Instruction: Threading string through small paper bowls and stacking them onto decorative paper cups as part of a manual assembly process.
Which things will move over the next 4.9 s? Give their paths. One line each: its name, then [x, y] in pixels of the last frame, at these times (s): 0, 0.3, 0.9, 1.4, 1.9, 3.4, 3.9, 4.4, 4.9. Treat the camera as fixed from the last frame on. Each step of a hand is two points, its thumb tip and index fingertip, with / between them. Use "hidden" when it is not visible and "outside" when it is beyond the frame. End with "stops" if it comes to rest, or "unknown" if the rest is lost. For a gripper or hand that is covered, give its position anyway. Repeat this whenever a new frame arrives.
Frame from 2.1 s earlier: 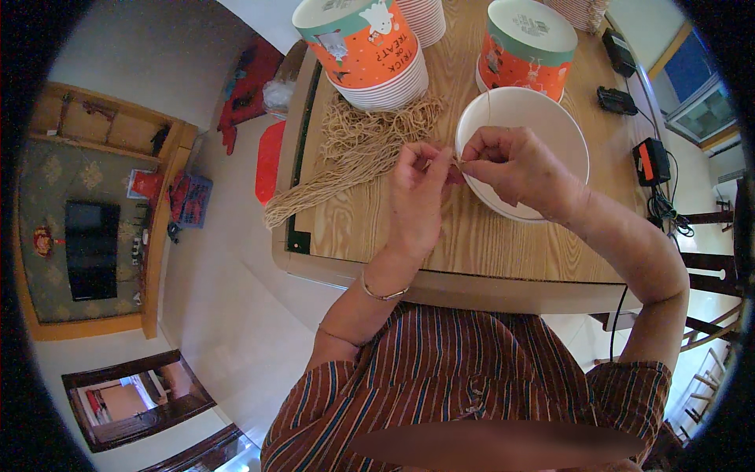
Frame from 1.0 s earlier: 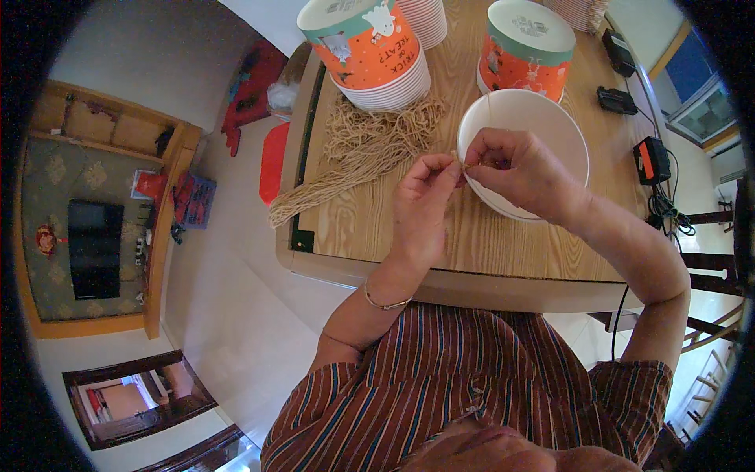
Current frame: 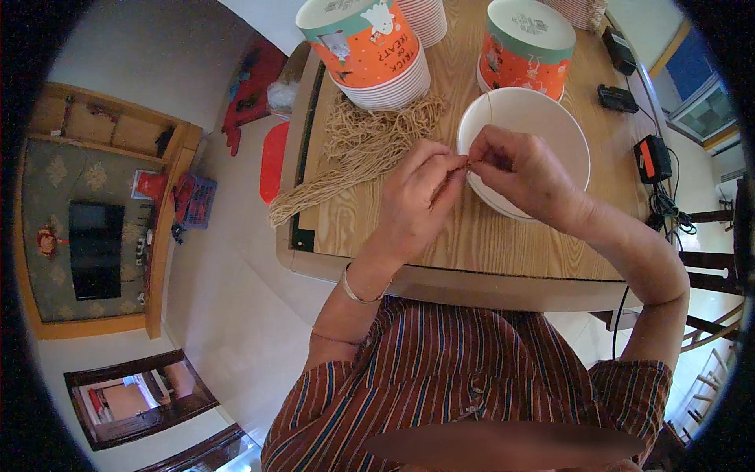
tan paper string: [468, 163] [468, 163] [465, 165] [468, 167] [468, 166] [481, 168] stops
left hand: [456, 171]/[458, 160] [458, 172]/[460, 162] [454, 169]/[457, 166] [453, 162]/[458, 159] [461, 169]/[462, 165] [470, 177]/[472, 177] [471, 178]/[474, 176] stops
right hand: [477, 168]/[478, 161] [478, 169]/[482, 162] [476, 166]/[476, 160] [484, 177]/[481, 164] [489, 183]/[482, 165] [486, 191]/[480, 168] [482, 168]/[486, 174] [482, 157]/[488, 176] [487, 188]/[483, 172]

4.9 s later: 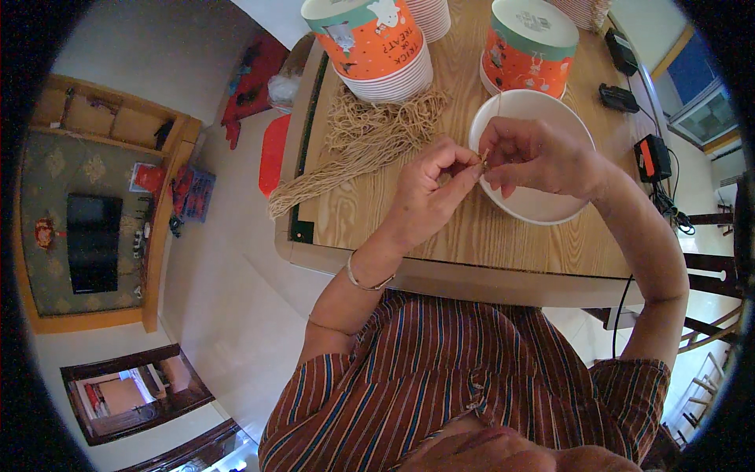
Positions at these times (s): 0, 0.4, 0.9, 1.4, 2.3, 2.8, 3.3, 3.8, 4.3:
left hand: [473, 175]/[475, 170] [473, 173]/[476, 169] [472, 172]/[471, 166] [469, 170]/[467, 164] [471, 171]/[466, 164] [468, 167]/[469, 162] [462, 159]/[469, 155] [469, 163]/[475, 158] [470, 166]/[477, 160]
right hand: [490, 180]/[487, 164] [479, 165]/[484, 160] [488, 160]/[491, 162] [486, 151]/[488, 152] [482, 148]/[481, 151] [483, 148]/[482, 145] [480, 171]/[477, 152] [472, 163]/[492, 153] [480, 157]/[492, 155]

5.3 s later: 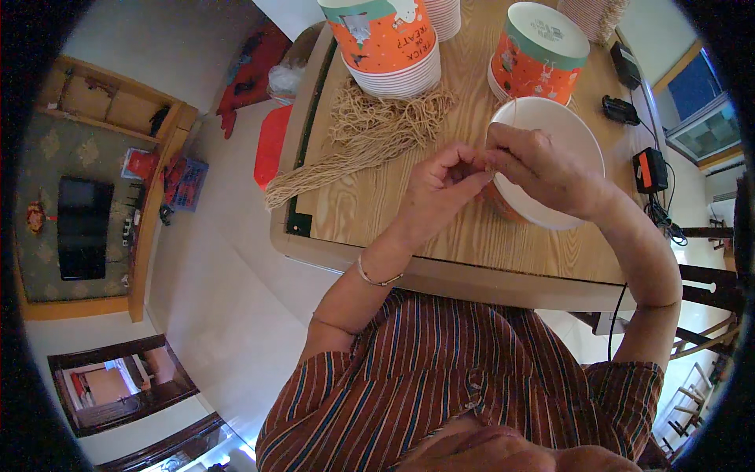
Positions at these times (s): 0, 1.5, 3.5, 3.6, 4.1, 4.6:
right hand: [491, 160]/[500, 157] [498, 160]/[500, 161] [505, 169]/[507, 173] [506, 167]/[507, 170] [507, 167]/[508, 162] [496, 169]/[499, 165]

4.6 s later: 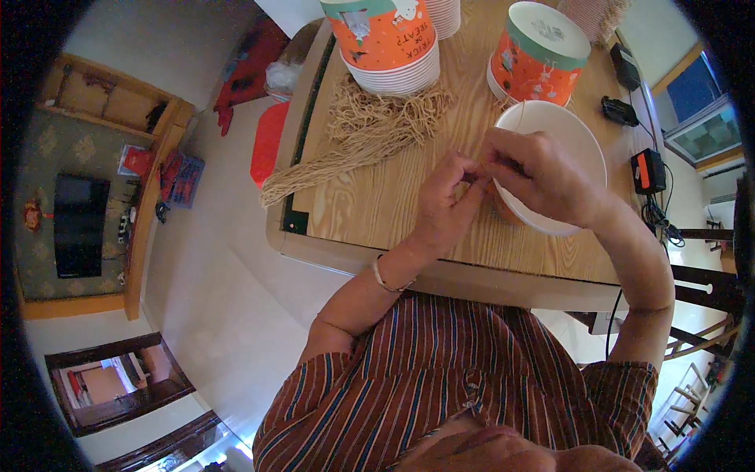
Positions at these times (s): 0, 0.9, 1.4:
right hand: [495, 168]/[498, 164] [489, 163]/[492, 148] [494, 135]/[487, 129]

